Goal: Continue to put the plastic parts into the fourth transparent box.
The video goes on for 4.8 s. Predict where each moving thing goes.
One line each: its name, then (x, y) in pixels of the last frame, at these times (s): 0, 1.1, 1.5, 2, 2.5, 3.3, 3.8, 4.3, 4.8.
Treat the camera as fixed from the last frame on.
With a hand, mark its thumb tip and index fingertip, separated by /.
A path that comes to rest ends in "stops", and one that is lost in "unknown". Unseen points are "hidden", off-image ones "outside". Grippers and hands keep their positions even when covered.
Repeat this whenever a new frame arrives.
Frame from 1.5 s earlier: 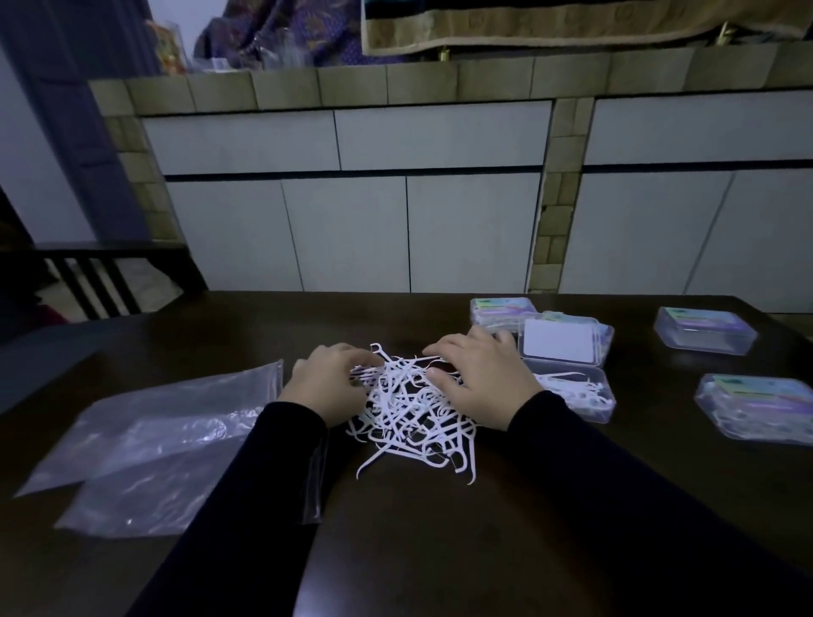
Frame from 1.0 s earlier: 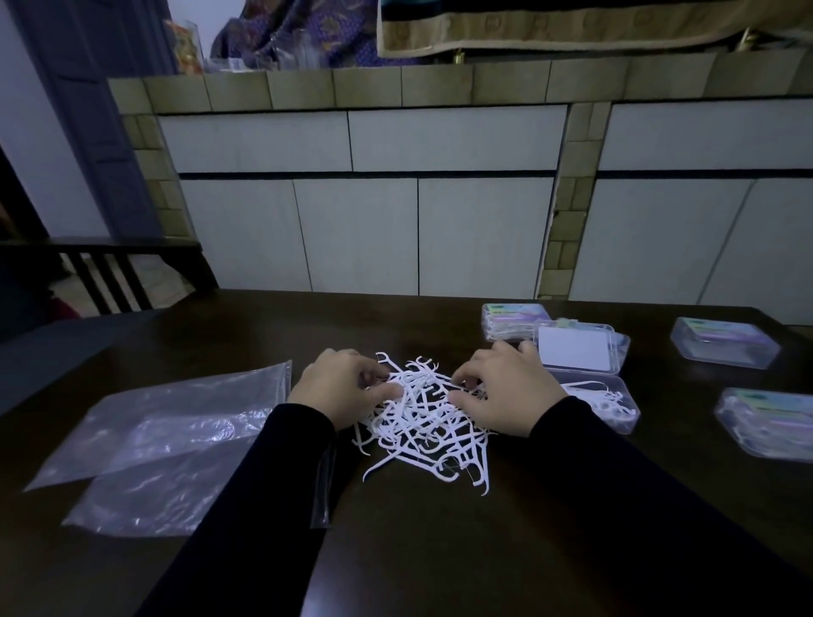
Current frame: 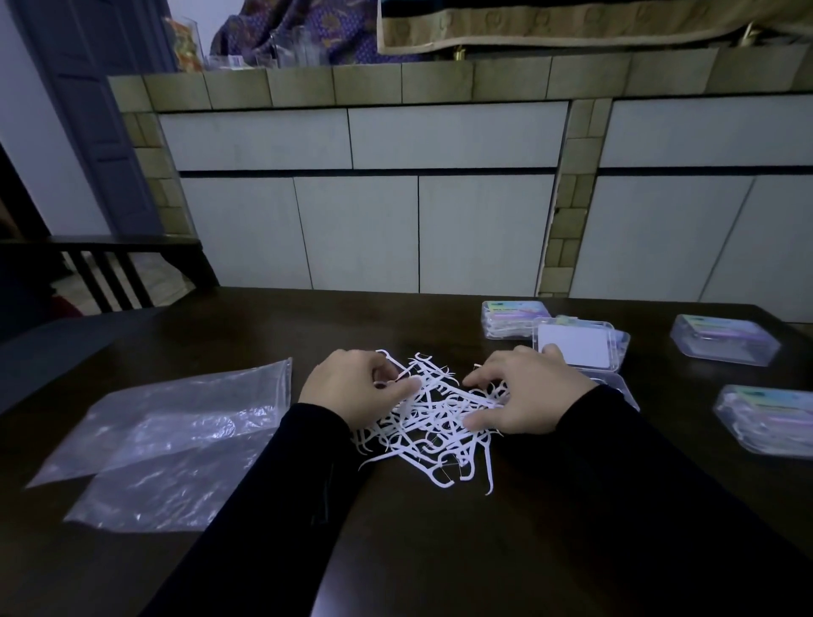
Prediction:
bunch of white floss picks: (399, 374) (411, 343) (443, 321) (585, 320) (584, 353) (566, 385) hidden hidden hidden
bunch of white floss picks: hidden (472, 374) (517, 336) (579, 390) hidden hidden hidden hidden hidden
left hand: (420, 376)/(399, 381) (414, 344)/(410, 347) (441, 325)/(444, 329) (574, 328)/(574, 327) (578, 349)/(570, 338) (575, 368)/(565, 347) (535, 359)/(536, 364) (573, 358)/(567, 352) (596, 389)/(574, 376)
right hand: (452, 411)/(457, 370) (468, 368)/(472, 370) (520, 338)/(525, 339) (572, 390)/(582, 389) (585, 406)/(591, 355) (592, 425)/(582, 361) stops

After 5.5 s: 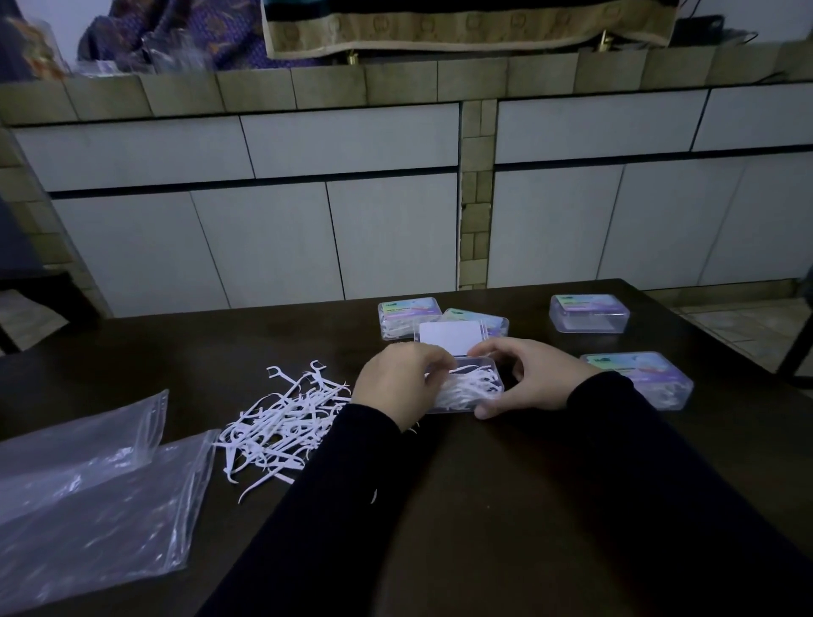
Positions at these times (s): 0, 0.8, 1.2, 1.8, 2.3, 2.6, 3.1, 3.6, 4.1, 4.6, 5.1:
bunch of white floss picks: hidden hidden hidden hidden hidden hidden hidden hidden hidden (281, 392) (275, 373)
bunch of white floss picks: hidden hidden hidden hidden hidden hidden hidden hidden hidden (347, 388) (327, 355)
left hand: (442, 364)/(455, 361) (481, 369)/(482, 364) (433, 339)/(433, 321) (449, 346)/(433, 346) (449, 367)/(453, 366) (463, 373)/(457, 365) (433, 348)/(433, 343) (323, 382)/(326, 362) (297, 402)/(276, 394) (288, 384)/(282, 385) (281, 369)/(285, 370)
right hand: (470, 408)/(462, 348) (472, 409)/(462, 350) (470, 408)/(463, 350) (471, 407)/(463, 349) (471, 408)/(463, 349) (471, 408)/(463, 348) (467, 409)/(467, 341) (359, 414)/(356, 380) (310, 415)/(332, 373) (338, 377)/(339, 381) (336, 344)/(334, 356)

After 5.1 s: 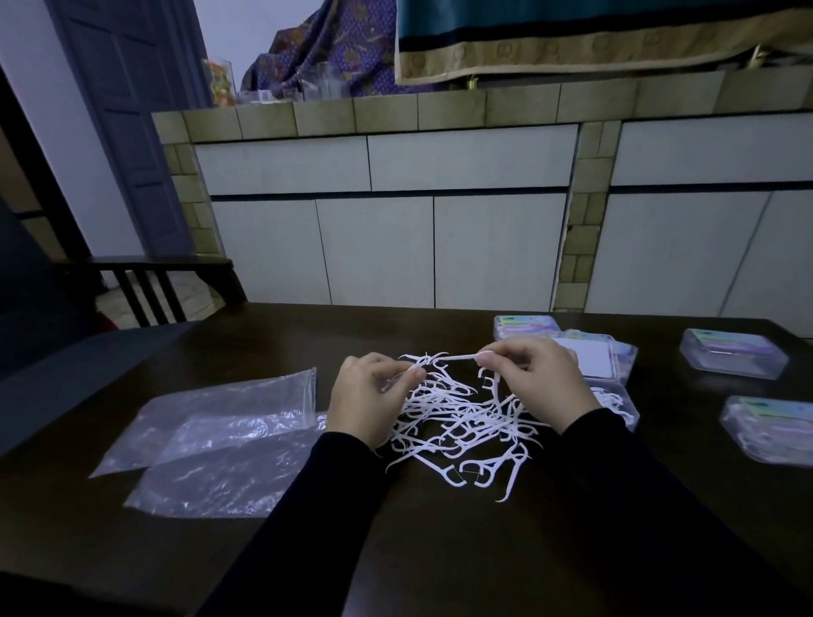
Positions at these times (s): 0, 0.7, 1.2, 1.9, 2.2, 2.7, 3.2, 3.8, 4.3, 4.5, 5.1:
clear hinged plastic box with pastel label: (603, 394) (603, 394) (603, 394) (591, 397) (591, 398) (599, 400) (592, 363) (602, 401) stops
bunch of white floss picks: (417, 366) (565, 322) (560, 355) (554, 386) hidden hidden hidden hidden hidden hidden hidden
bunch of white floss picks: (466, 357) (595, 341) (588, 379) hidden hidden hidden hidden hidden hidden hidden hidden
left hand: (425, 363)/(423, 365) (570, 324)/(562, 323) (572, 350)/(564, 351) (572, 380)/(553, 357) (567, 382)/(566, 377) (593, 369)/(581, 361) (635, 389)/(632, 374) (586, 363)/(591, 358) (589, 388)/(589, 383) (547, 364)/(549, 360) (551, 368)/(555, 370)
right hand: (474, 348)/(474, 359) (600, 349)/(597, 343) (589, 380)/(592, 374) (597, 429)/(594, 367) (599, 430)/(595, 369) (597, 436)/(593, 375) (604, 439)/(604, 372) (598, 436)/(601, 369) stops

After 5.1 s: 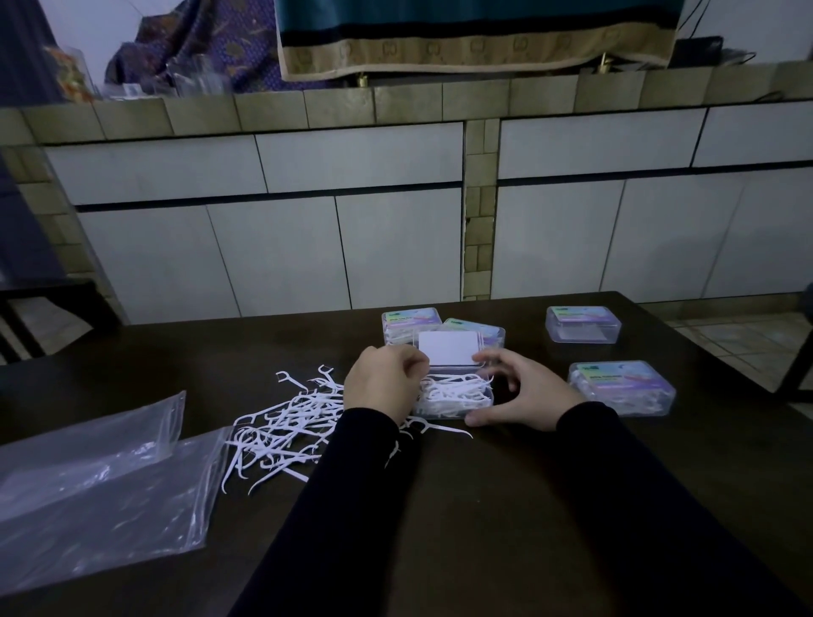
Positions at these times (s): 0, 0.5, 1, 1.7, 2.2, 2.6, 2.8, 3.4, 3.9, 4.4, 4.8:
clear hinged plastic box with pastel label: (452, 385) (458, 390) (461, 390) (452, 393) (454, 395) (436, 385) stops
bunch of white floss picks: hidden hidden hidden hidden hidden hidden hidden (339, 431) (332, 424) (316, 378) (372, 335)
bunch of white floss picks: hidden hidden hidden hidden hidden hidden hidden (391, 413) (384, 408) (382, 362) (444, 336)
left hand: (422, 359)/(427, 360) (459, 382)/(457, 379) (463, 379)/(465, 369) (421, 378)/(425, 378) (425, 378)/(431, 372) (421, 397)/(405, 386) (397, 471)/(370, 411) (349, 428)/(345, 413) (331, 419)/(330, 419) (318, 377)/(317, 379) (371, 336)/(372, 343)
right hand: (462, 417)/(469, 355) (458, 417)/(469, 357) (462, 414)/(468, 355) (461, 414)/(469, 354) (459, 414)/(470, 354) (443, 401)/(449, 344) (397, 433)/(383, 395) (383, 411)/(378, 397) (376, 407)/(370, 398) (386, 362)/(388, 369) (450, 332)/(451, 335)

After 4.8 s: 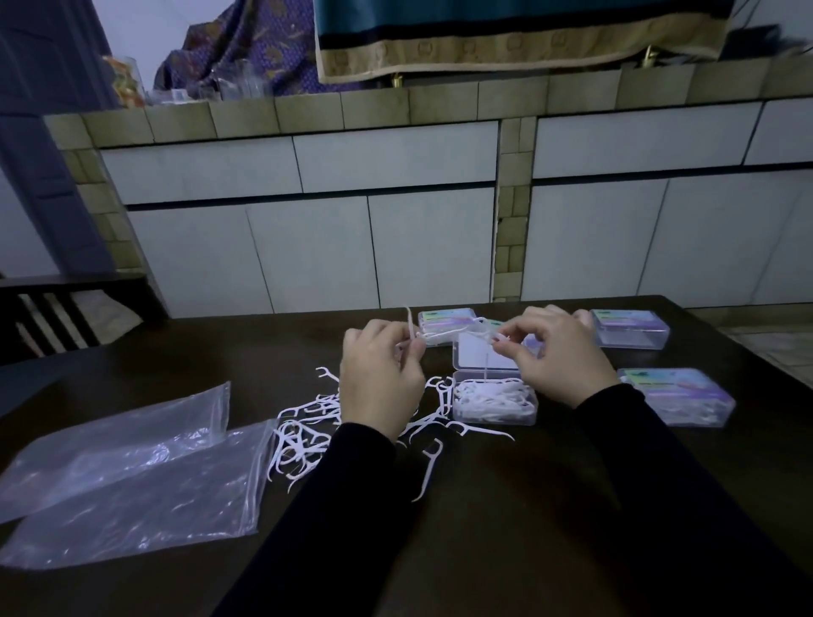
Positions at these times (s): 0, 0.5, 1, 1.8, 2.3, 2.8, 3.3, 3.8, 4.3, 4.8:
bunch of white floss picks: (415, 333) (451, 331) (477, 352) (466, 378) hidden hidden hidden hidden hidden hidden
bunch of white floss picks: (486, 337) (490, 375) hidden hidden hidden hidden hidden hidden hidden hidden
left hand: (414, 335)/(414, 342) (447, 333)/(444, 348) (478, 349)/(476, 356) (458, 369)/(459, 365) (456, 367)/(448, 367) (477, 367)/(473, 364) (510, 370)/(509, 364) (474, 343)/(475, 332) (455, 366)/(447, 367) (478, 355)/(473, 362)
right hand: (493, 332)/(494, 336) (486, 365)/(489, 358) (492, 402)/(500, 352) (494, 418)/(494, 361) stops

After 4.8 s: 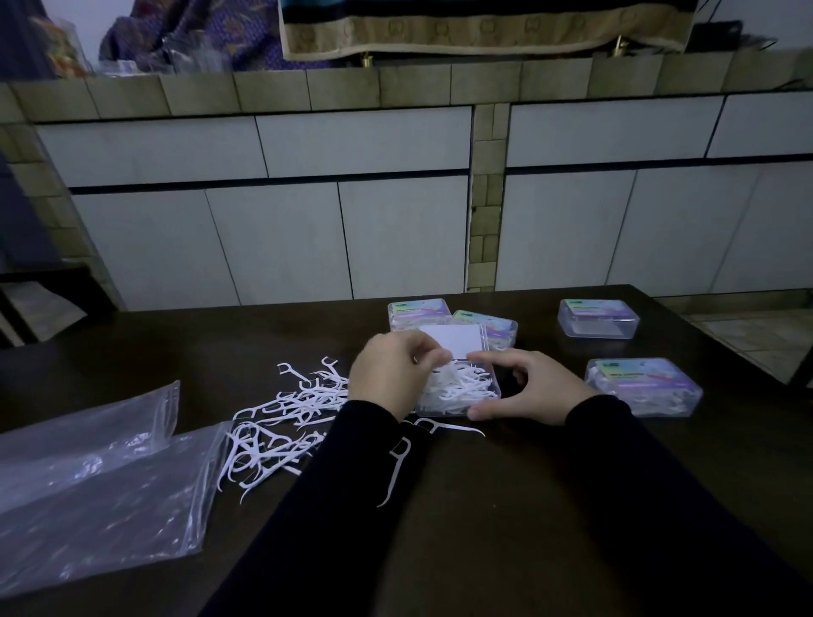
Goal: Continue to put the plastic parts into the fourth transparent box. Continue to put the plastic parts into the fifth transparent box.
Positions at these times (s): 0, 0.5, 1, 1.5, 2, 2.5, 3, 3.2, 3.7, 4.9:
clear hinged plastic box with pastel label: (457, 380) (456, 381) (455, 380) (456, 380) (457, 380) (455, 380) (455, 382) (460, 379) (475, 372) (438, 377)
left hand: (448, 348)/(443, 356) (430, 353)/(431, 351) (429, 383)/(418, 362) (444, 368)/(431, 352) (456, 386)/(448, 357) (464, 392)/(427, 324) (450, 367)/(448, 342) (457, 384)/(456, 358) (479, 383)/(465, 369) (596, 323)/(591, 292)
right hand: (464, 413)/(462, 353) (464, 412)/(463, 352) (461, 412)/(463, 350) (466, 410)/(463, 351) (466, 410)/(463, 350) (462, 408)/(464, 346) (467, 407)/(479, 329) (468, 399)/(479, 335) (474, 390)/(493, 337) (616, 329)/(639, 307)

